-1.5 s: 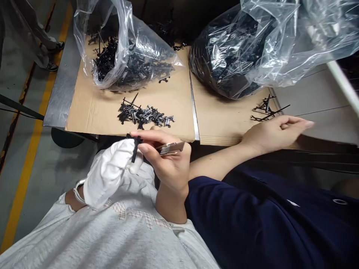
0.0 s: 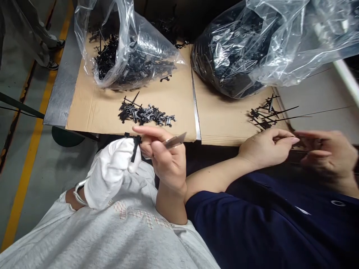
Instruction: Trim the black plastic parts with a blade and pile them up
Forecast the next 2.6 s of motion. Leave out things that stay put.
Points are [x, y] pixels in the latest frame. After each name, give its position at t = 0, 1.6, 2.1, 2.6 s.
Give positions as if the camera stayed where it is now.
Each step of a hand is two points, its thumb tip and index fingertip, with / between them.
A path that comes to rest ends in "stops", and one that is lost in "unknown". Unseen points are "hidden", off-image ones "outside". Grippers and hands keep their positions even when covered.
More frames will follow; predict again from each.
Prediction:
metal trimming blade: [174, 141] [150, 157] [156, 155] [143, 154]
black plastic part: [135, 146] [134, 153] hidden hidden
left hand: [292, 139]/[291, 144] [283, 135]/[276, 135] unknown
right hand: [152, 143]/[130, 132] [139, 161]/[132, 135] [150, 164]/[139, 136] [142, 156]/[142, 147]

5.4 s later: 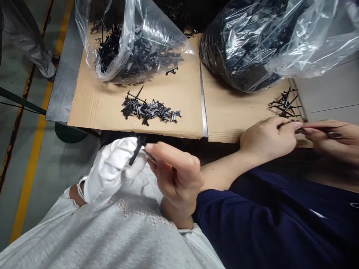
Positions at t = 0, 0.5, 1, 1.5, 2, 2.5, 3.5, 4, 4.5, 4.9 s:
metal trimming blade: hidden [147, 157] [156, 143] [183, 89] [178, 79] [167, 133] [167, 148] [171, 155] [175, 164] [160, 159]
black plastic part: [136, 148] [136, 148] [142, 136] hidden hidden hidden hidden hidden hidden hidden
black plastic part: [172, 71] [172, 71] [172, 71] [172, 71] [171, 79] [144, 125] [142, 137] [145, 140] [146, 148] [150, 156]
left hand: [292, 124]/[302, 130] [313, 145]/[325, 145] [153, 132]/[153, 147] [128, 107]/[116, 117] [113, 96]/[109, 107] [147, 116]/[153, 121] [143, 124]/[136, 148] [150, 133]/[136, 151] [149, 136]/[139, 157] [157, 146]/[150, 159]

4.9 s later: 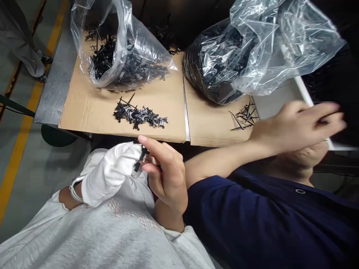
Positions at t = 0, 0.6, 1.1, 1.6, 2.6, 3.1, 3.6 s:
metal trimming blade: [149, 159] [163, 160] [164, 143] [159, 99] [168, 126] [142, 142] [140, 151]
black plastic part: [141, 156] [144, 157] [137, 147] [125, 133] [109, 114] stops
black plastic part: hidden hidden hidden hidden [143, 118] [136, 132] [137, 143]
left hand: [146, 149]/[141, 161] [141, 144]/[136, 169] [141, 145]/[128, 160] [113, 113]/[112, 119] [134, 113]/[134, 124] [139, 131]/[128, 146] [138, 138]/[125, 156]
right hand: [142, 167]/[134, 136] [141, 172]/[134, 140] [138, 144]/[144, 147] [153, 99]/[151, 97] [147, 118]/[145, 121] [140, 145]/[135, 112] [138, 154]/[127, 126]

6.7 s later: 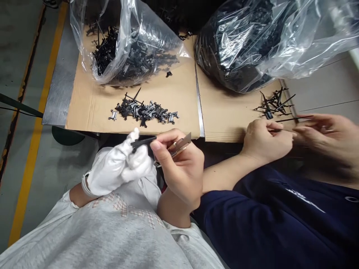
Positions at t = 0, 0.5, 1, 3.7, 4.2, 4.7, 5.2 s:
metal trimming blade: [179, 146] [161, 104] [178, 65] [163, 149] [170, 123] [155, 112] [163, 114]
black plastic part: [143, 142] [148, 113] hidden hidden hidden hidden hidden
black plastic part: [169, 74] [169, 74] [167, 72] hidden [142, 124] hidden hidden
right hand: [153, 139]/[153, 148] [150, 104]/[150, 107] [162, 71]/[166, 70] [132, 154]/[128, 136] [145, 119]/[147, 127] [143, 111]/[145, 114] [152, 110]/[150, 115]

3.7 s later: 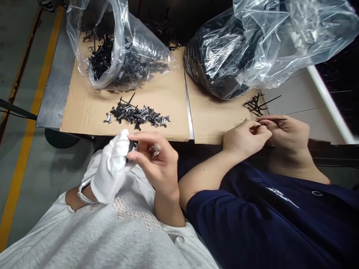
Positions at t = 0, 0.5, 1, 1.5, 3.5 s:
metal trimming blade: [154, 150] [162, 126] [149, 116] [156, 117] hidden
black plastic part: [132, 146] [136, 127] hidden hidden hidden
right hand: [126, 155]/[122, 138] [139, 122]/[141, 130] [138, 114]/[139, 117] [145, 113]/[143, 118] [136, 157]/[120, 133]

